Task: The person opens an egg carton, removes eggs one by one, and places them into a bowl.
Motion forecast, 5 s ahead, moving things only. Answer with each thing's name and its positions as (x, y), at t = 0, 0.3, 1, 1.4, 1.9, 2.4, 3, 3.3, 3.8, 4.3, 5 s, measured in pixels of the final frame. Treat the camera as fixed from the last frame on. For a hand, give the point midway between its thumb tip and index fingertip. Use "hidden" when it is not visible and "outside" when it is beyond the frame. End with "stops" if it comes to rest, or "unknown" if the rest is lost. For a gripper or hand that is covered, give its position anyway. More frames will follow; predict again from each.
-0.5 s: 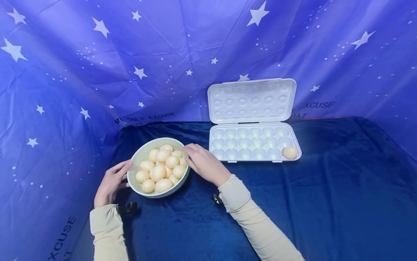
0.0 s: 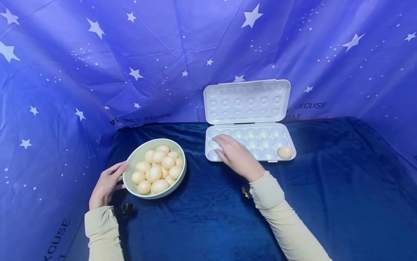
beige egg: (285, 152) (285, 152) hidden hidden (283, 152) (284, 145) (271, 138) (253, 137) (210, 142) (186, 150) (173, 155)
right hand: (219, 144) (236, 142) (266, 135) (281, 145) (285, 150) (286, 143) (274, 139) (257, 137) (213, 141) (188, 150) (176, 156)

